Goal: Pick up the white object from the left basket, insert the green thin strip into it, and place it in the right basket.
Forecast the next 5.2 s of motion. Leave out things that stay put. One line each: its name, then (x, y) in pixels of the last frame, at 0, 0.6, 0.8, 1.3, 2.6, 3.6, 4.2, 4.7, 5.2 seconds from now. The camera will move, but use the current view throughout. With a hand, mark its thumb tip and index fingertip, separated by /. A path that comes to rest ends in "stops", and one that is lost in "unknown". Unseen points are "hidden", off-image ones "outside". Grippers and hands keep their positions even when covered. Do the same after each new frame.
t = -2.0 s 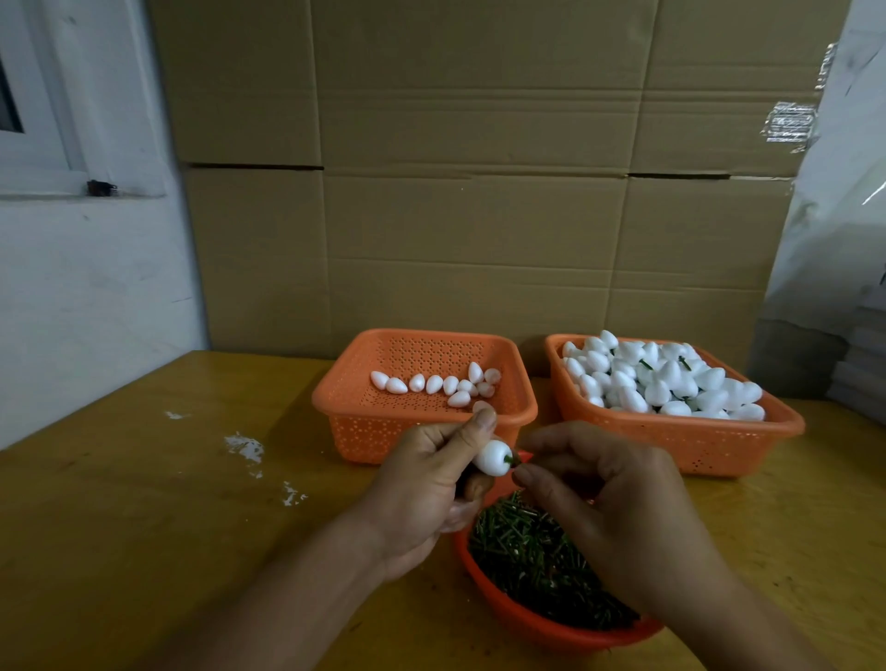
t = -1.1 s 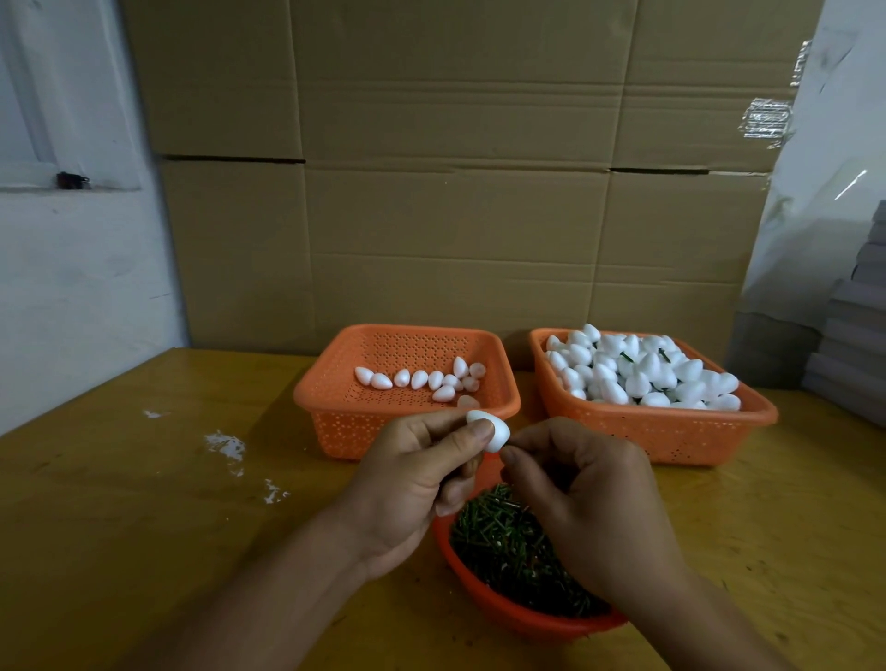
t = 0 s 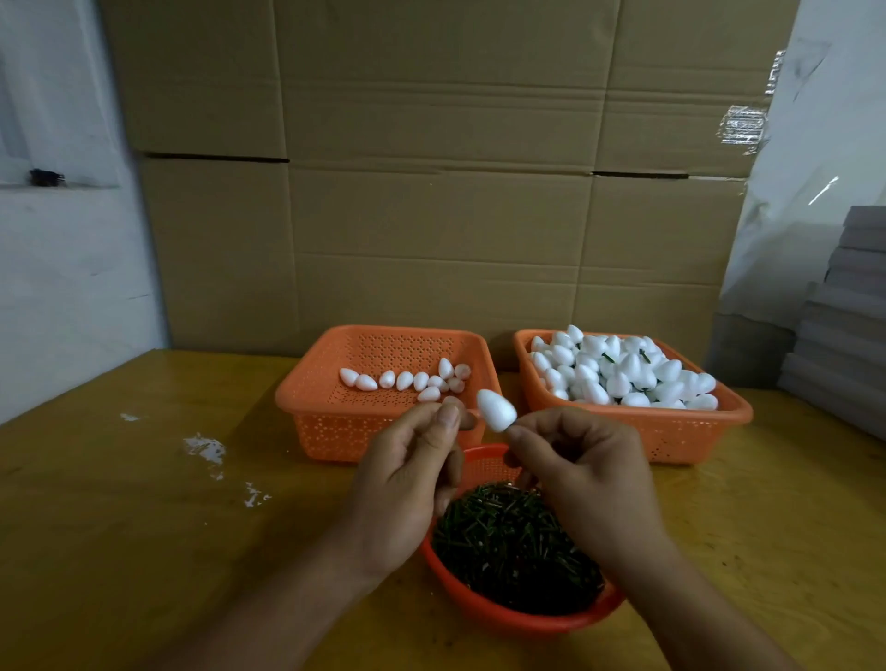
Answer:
white foam bud: (496, 410) (664, 385) (659, 391) (653, 398) hidden hidden hidden hidden hidden
white foam bud: (452, 402) (452, 402) (452, 402) (452, 402) hidden (464, 386) (471, 392) (468, 441) (463, 431)
thin green stem: hidden (675, 397) (668, 398) (654, 400) hidden hidden hidden hidden hidden
left hand: (454, 410)/(484, 442) (466, 430)/(490, 459) (469, 434)/(491, 462) (470, 437)/(490, 464) (463, 404)/(469, 382) (464, 387)/(470, 387) (476, 399)/(482, 372) (473, 422)/(473, 434) (477, 444)/(496, 419)
right hand: (506, 432)/(506, 443) (678, 401)/(673, 397) (675, 402)/(666, 399) (672, 405)/(659, 388) (534, 444)/(515, 419) (518, 456)/(501, 438) (538, 502)/(488, 493) (478, 578)/(486, 522) (492, 561)/(499, 543)

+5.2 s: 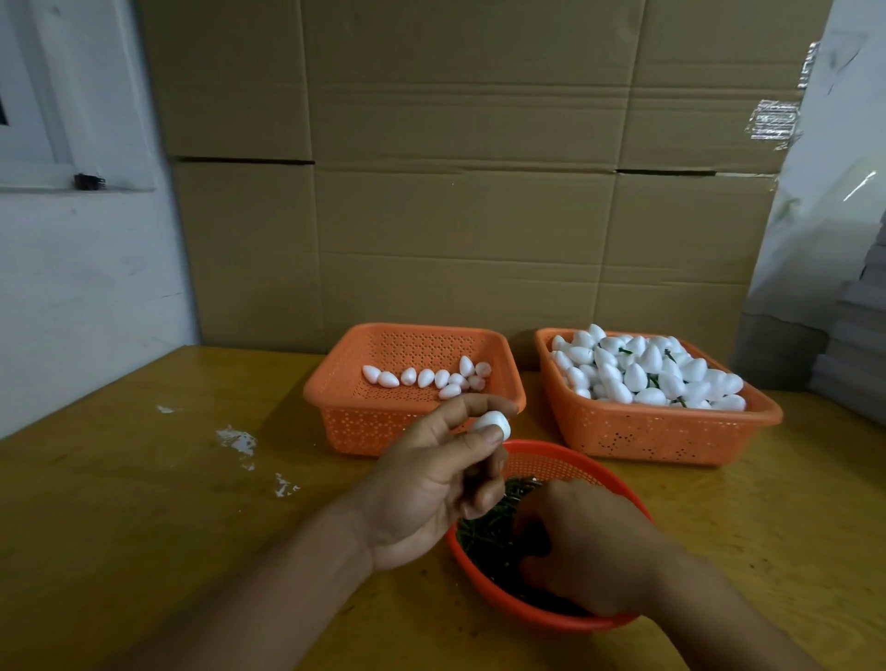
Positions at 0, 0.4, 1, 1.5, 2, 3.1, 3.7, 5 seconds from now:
white foam bud: (491, 426) (478, 418) (466, 423) (473, 434) (477, 445) (492, 422) (489, 416) (603, 385)
thin green stem: hidden hidden (512, 440) (496, 435) (495, 451) hidden hidden hidden
left hand: (504, 439)/(522, 415) (475, 394)/(501, 434) (462, 386)/(472, 465) (479, 396)/(504, 469) (484, 396)/(466, 485) (502, 423)/(510, 442) (502, 416)/(509, 448) (517, 451)/(529, 449)
right hand: (516, 555)/(522, 538) (522, 552)/(527, 545) (522, 454)/(517, 449) (524, 448)/(506, 434) (502, 468)/(499, 462) (507, 444)/(507, 456) (500, 441)/(496, 448) (612, 400)/(611, 390)

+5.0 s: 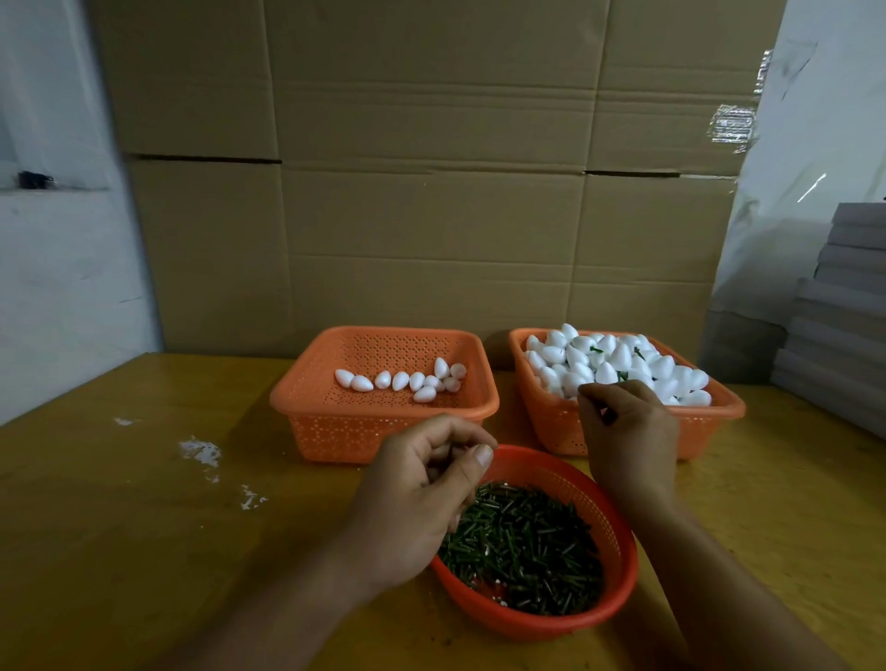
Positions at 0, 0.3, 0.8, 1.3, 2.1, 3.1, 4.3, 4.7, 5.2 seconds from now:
white foam bud: (424, 394) (424, 394) (424, 394) (424, 394) hidden (453, 371) (478, 457) (463, 427) (448, 425)
left hand: (486, 455)/(499, 452) (490, 459)/(503, 461) (493, 455)/(473, 502) (417, 357)/(424, 358) (432, 398)/(436, 395) (455, 382)/(460, 371) (491, 475)/(507, 453) (473, 433)/(480, 421) (445, 413)/(469, 408)
right hand: (584, 399)/(582, 389) (587, 402)/(585, 386) (600, 401)/(593, 387) (592, 405)/(560, 395) (562, 435)/(528, 423) (555, 435)/(525, 426) (477, 566)/(481, 532) (480, 547)/(482, 527) (493, 469)/(483, 470)

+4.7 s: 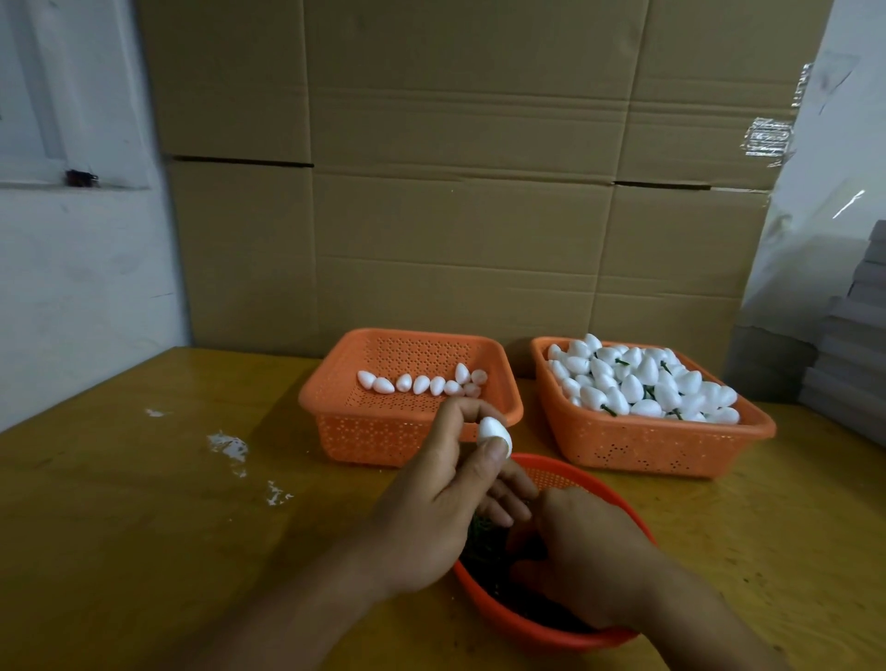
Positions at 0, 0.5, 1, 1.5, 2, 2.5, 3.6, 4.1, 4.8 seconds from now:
white foam bud: (494, 436) (478, 433) (474, 434) (477, 443) (482, 454) (486, 457) (506, 427) (675, 392) (664, 404)
thin green stem: hidden hidden (507, 438) (497, 445) (499, 457) (499, 460) (524, 443) (679, 409) hidden
left hand: (505, 442)/(511, 430) (476, 421)/(499, 416) (476, 409)/(492, 427) (481, 411)/(490, 443) (492, 418)/(489, 460) (490, 424)/(498, 460) (504, 439)/(518, 425) (509, 454)/(520, 454) (505, 464)/(521, 459)
right hand: (504, 555)/(505, 535) (520, 478)/(510, 479) (527, 462)/(520, 448) (510, 463)/(504, 448) (503, 469)/(497, 459) (499, 471)/(493, 470) (525, 451)/(517, 450) (687, 411)/(683, 399) (678, 425)/(663, 400)

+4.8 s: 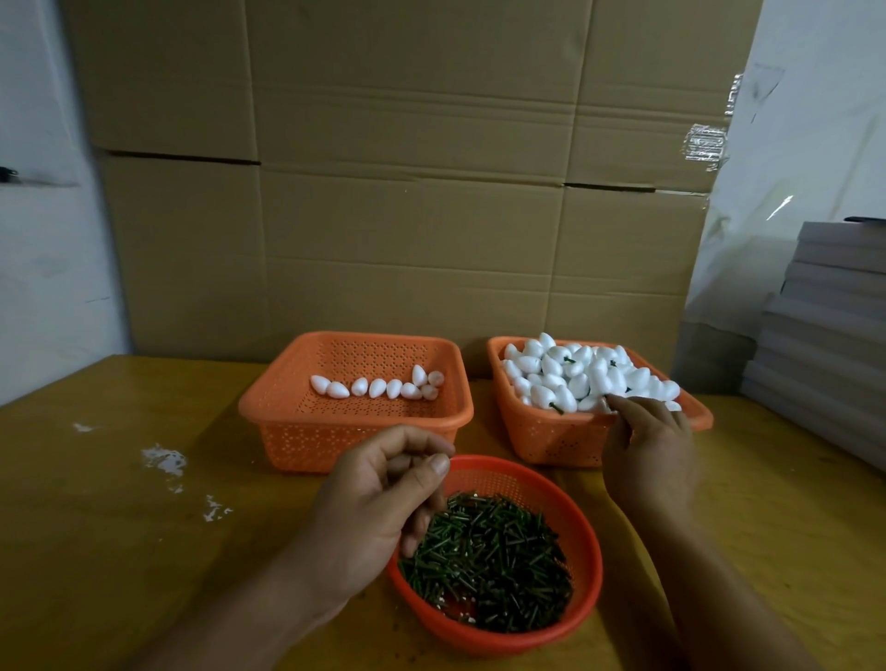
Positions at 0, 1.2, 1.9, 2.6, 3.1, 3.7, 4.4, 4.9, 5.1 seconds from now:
white foam bud: (338, 390) (338, 390) (338, 390) (362, 377) (379, 368) (425, 429) (429, 454) (413, 452) (399, 447)
thin green stem: hidden hidden hidden hidden hidden hidden hidden (456, 482) (452, 446)
left hand: (445, 467)/(459, 461) (441, 445)/(420, 500) (351, 363)/(356, 360) (341, 391)/(336, 389) (387, 367)/(390, 362) (427, 441)/(435, 413) (442, 470)/(457, 441) (422, 437)/(426, 446) (398, 418)/(425, 447)
right hand: (623, 420)/(610, 396) (611, 402)/(610, 372) (520, 434)/(499, 419) (501, 463)/(480, 450) (494, 456)/(470, 440) (453, 533)/(449, 517) (483, 553)/(470, 554) (460, 480)/(470, 497) (461, 456)/(466, 478)

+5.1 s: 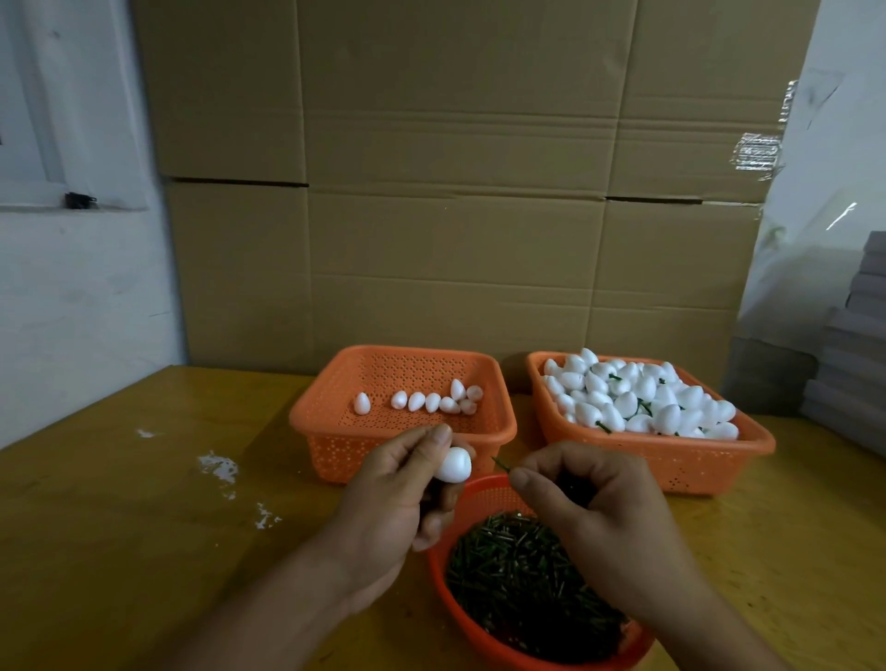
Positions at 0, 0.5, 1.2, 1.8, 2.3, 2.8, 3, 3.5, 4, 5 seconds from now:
white foam bud: (453, 465) (457, 476) (468, 480) (475, 454) (555, 412) (721, 412) (725, 412) (722, 415) (719, 414) hidden
thin green stem: (503, 465) (482, 485) (489, 489) hidden hidden hidden hidden hidden hidden hidden
left hand: (449, 434)/(474, 465) (451, 434)/(478, 480) (464, 430)/(495, 480) (488, 462)/(493, 492) (476, 441)/(503, 459) (484, 465)/(509, 491) (493, 461)/(507, 494) (494, 465)/(506, 492) (496, 467)/(505, 494) (367, 407)/(374, 391)
right hand: (511, 475)/(518, 498) (488, 503)/(494, 498) (488, 504)/(484, 506) (487, 491)/(489, 498) (567, 439)/(567, 442) (725, 428)/(726, 414) (725, 427)/(721, 412) (741, 443)/(732, 427) (721, 460)/(736, 424) (603, 442)/(581, 417)

